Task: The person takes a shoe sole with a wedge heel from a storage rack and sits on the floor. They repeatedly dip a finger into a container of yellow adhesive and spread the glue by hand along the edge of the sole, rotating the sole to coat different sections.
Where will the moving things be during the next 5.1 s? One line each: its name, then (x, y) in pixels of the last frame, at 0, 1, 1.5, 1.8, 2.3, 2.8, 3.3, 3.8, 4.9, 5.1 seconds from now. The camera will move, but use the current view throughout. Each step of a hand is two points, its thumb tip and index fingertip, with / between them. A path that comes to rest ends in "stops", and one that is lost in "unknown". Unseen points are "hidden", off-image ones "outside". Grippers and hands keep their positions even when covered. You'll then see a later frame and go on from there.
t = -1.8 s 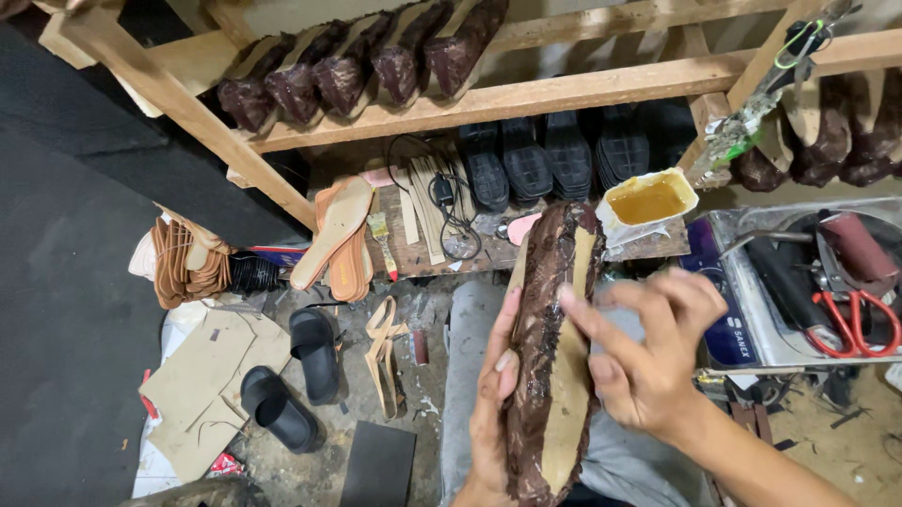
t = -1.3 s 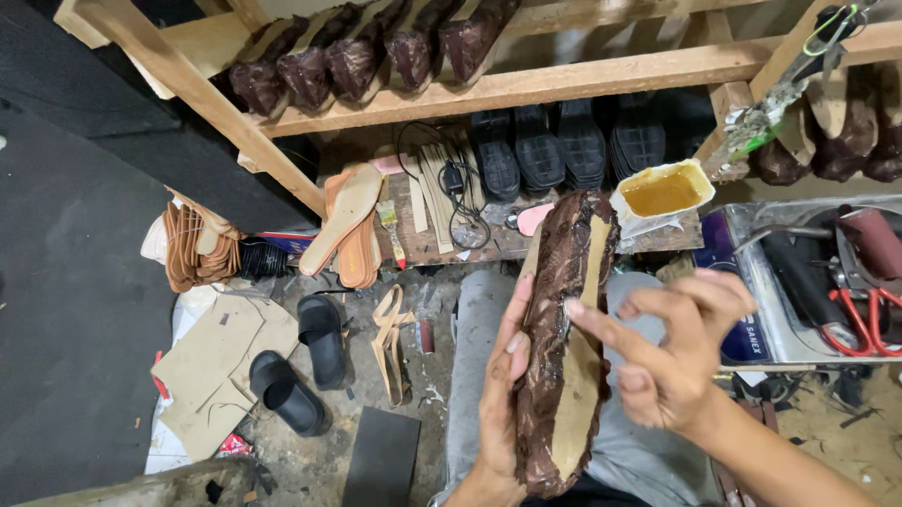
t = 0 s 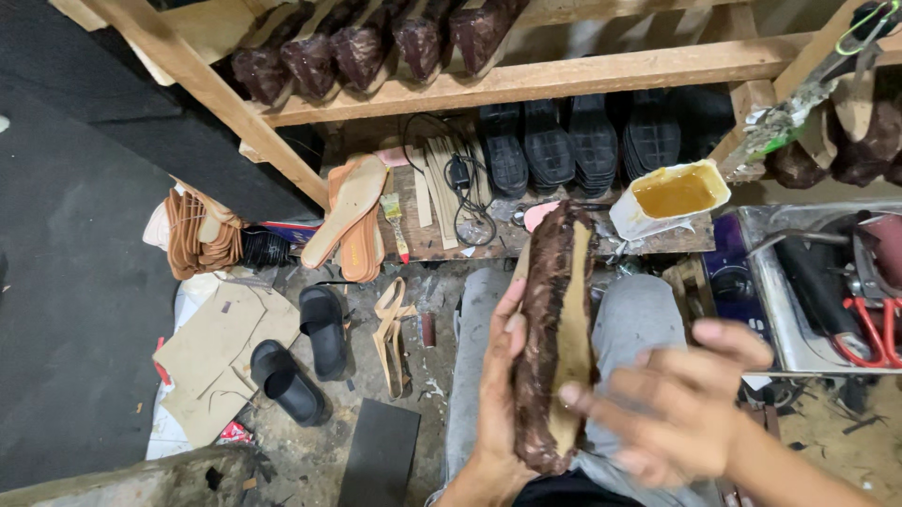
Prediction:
brown shoe sole with tan centre: (554, 338) (546, 339) (569, 338) (570, 363) (582, 381) (584, 380) (587, 379) (581, 379) (630, 389) (652, 360)
left hand: (507, 323)/(527, 278) (499, 328)/(529, 288) (526, 329)/(545, 277) (523, 354)/(545, 296) (532, 365)/(559, 304) (539, 363)/(568, 304) (542, 359)/(565, 304) (537, 372)/(555, 303) (499, 378)/(599, 309) outside/(578, 325)
right hand: (613, 424)/(576, 377) (696, 211)/(676, 210) (610, 417)/(579, 334) (603, 444)/(582, 366) (625, 489)/(582, 398) (616, 501)/(578, 425) (618, 496)/(580, 444) (627, 486)/(582, 429) (863, 306)/(795, 242) (895, 312)/(816, 262)

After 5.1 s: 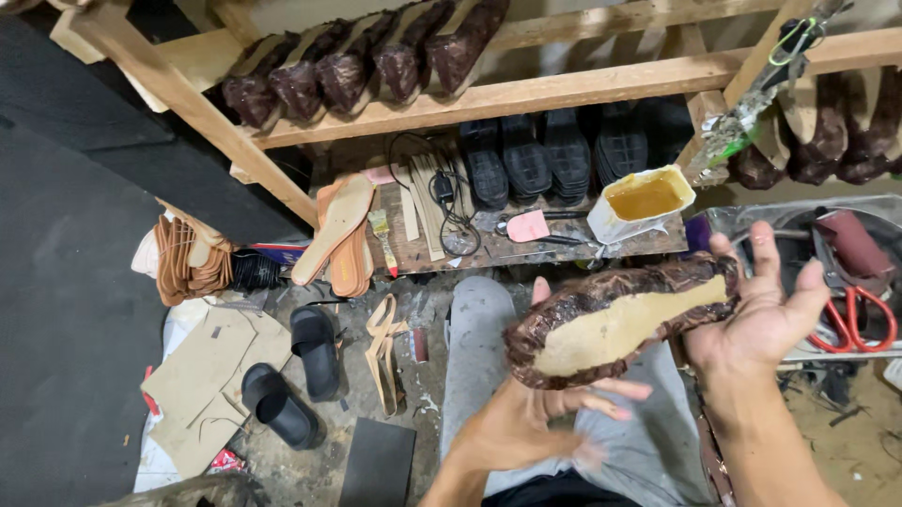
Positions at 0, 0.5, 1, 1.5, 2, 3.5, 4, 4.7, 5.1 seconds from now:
brown shoe sole with tan centre: (620, 323) (542, 303) (536, 285) (577, 284) (575, 311) (577, 333) (575, 339) (576, 346) (586, 351)
left hand: (592, 443)/(550, 290) (555, 349)/(494, 279) (566, 326)/(503, 279) (598, 333)/(549, 293) (599, 361)/(544, 322) (598, 385)/(550, 318) (598, 393)/(552, 320) (599, 400)/(547, 315) (605, 408)/(555, 304)
right hand: (825, 268)/(759, 232) (660, 212)/(661, 166) (658, 195)/(646, 195) (644, 355)/(578, 285) (643, 393)/(588, 329) (630, 393)/(585, 339) (624, 392)/(581, 338) (608, 399)/(579, 345) (609, 409)/(579, 352)

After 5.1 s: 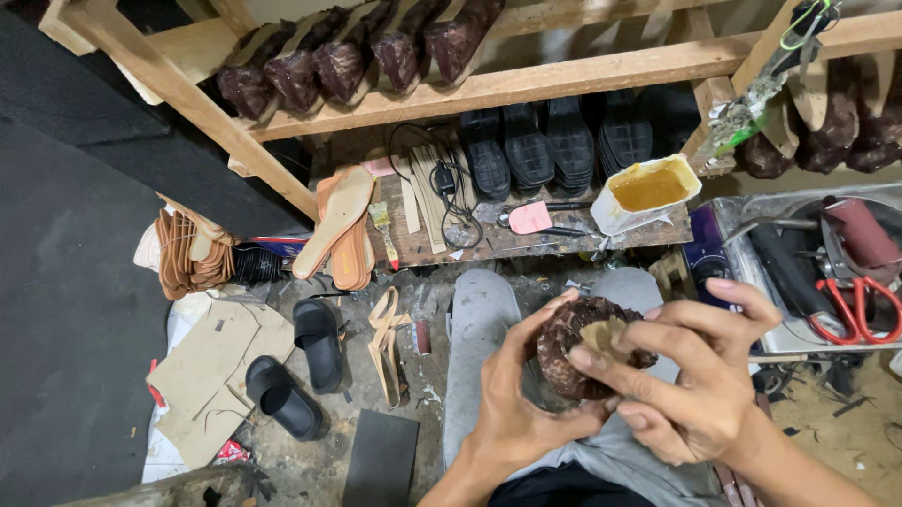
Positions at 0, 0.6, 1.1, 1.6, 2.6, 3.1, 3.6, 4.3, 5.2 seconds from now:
brown shoe sole with tan centre: (589, 346) (589, 353) (584, 342) (574, 329) (610, 350) (617, 426) (590, 482) (513, 359) (579, 269)
left hand: (609, 404)/(558, 298) (609, 413)/(568, 302) (607, 401)/(566, 318) (599, 383)/(559, 324) (588, 423)/(529, 310) (543, 471)/(523, 357) outside/(501, 398) (542, 418)/(456, 332) (603, 319)/(559, 270)
right hand: (614, 408)/(582, 348) (618, 400)/(588, 348) (632, 399)/(599, 348) (637, 397)/(599, 353) (839, 313)/(741, 253) outside/(830, 349) outside/(801, 413) (648, 240)/(660, 193) (671, 290)/(603, 254)

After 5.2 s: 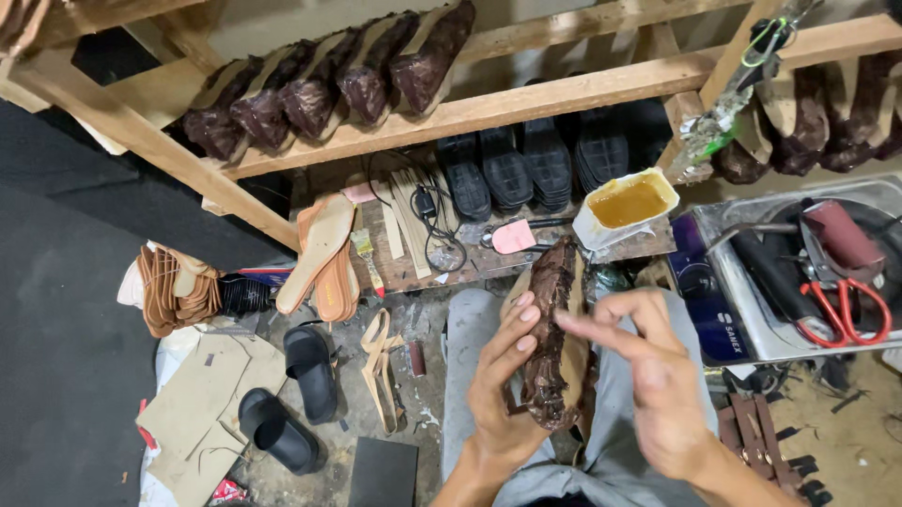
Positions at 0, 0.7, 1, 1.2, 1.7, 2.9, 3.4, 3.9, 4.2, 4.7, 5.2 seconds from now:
brown shoe sole with tan centre: (554, 334) (543, 363) (523, 355) (523, 342) (548, 329) (569, 413) (573, 417) (577, 414) (577, 416) (576, 418) (570, 415)
left hand: (585, 384)/(531, 341) (574, 406)/(520, 363) (555, 394)/(489, 342) (558, 380)/(489, 327) (580, 372)/(518, 311) (605, 462)/(530, 378) (609, 471)/(535, 360) (606, 474)/(544, 354) (604, 470)/(541, 350) (600, 461)/(545, 342) (590, 458)/(538, 339)
right hand: (649, 371)/(577, 321) (670, 378)/(604, 349) (640, 224)/(615, 191) (637, 227)/(613, 203) (628, 354)/(575, 301) (638, 480)/(578, 397) (638, 486)/(586, 398) (629, 482)/(583, 391) (630, 462)/(589, 380) (612, 440)/(583, 371) (608, 428)/(577, 361)

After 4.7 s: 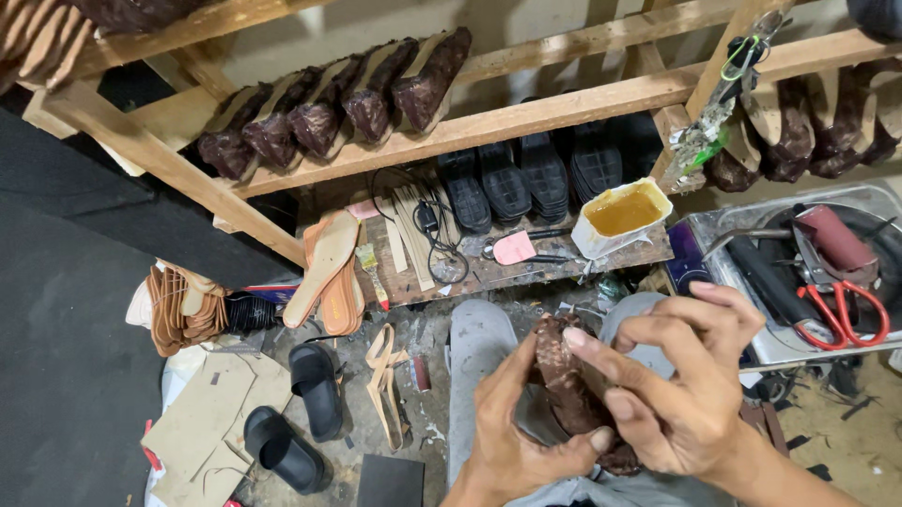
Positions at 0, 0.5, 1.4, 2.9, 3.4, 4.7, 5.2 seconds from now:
brown shoe sole with tan centre: (578, 392) (572, 389) (572, 399) (531, 375) (556, 387) (571, 409) (514, 389)
left hand: (601, 430)/(547, 324) (591, 427)/(540, 322) (588, 423)/(538, 307) (494, 358)/(490, 317) (522, 383)/(518, 319) (535, 381)/(543, 322) (460, 356)/(495, 348)
right hand: (608, 399)/(581, 340) (604, 387)/(575, 331) (608, 376)/(577, 319) (633, 231)/(605, 216) (611, 380)/(569, 315) (599, 381)/(580, 314) (645, 213)/(614, 188)

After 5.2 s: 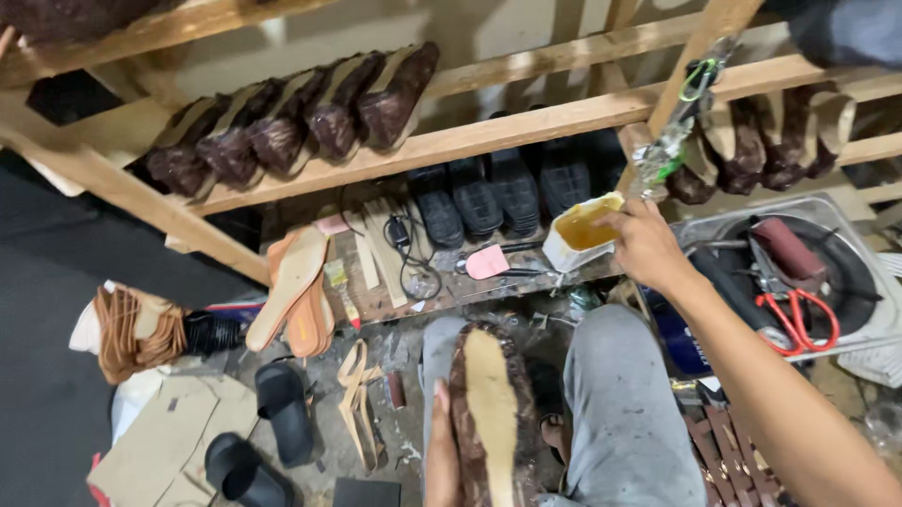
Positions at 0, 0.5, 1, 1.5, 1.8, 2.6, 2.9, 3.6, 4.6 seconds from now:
brown shoe sole with tan centre: (490, 420) (515, 413) (545, 442) (542, 462) (551, 446) (548, 455) (542, 450) (480, 415) (547, 450)
left hand: (433, 388)/(470, 376) (475, 393)/(472, 353) (496, 437)/(505, 368) (492, 445)/(510, 377) (505, 419)/(516, 364) (511, 432)/(522, 367) (509, 433)/(514, 365) (417, 427)/(438, 390) (514, 474)/(510, 396)
right hand: (617, 235)/(586, 210) (587, 296)/(570, 260) (607, 442)/(560, 350) (599, 483)/(546, 390) (608, 481)/(562, 404) (608, 480)/(564, 429) (605, 457)/(564, 401) (605, 245)/(579, 231) outside/(567, 418)

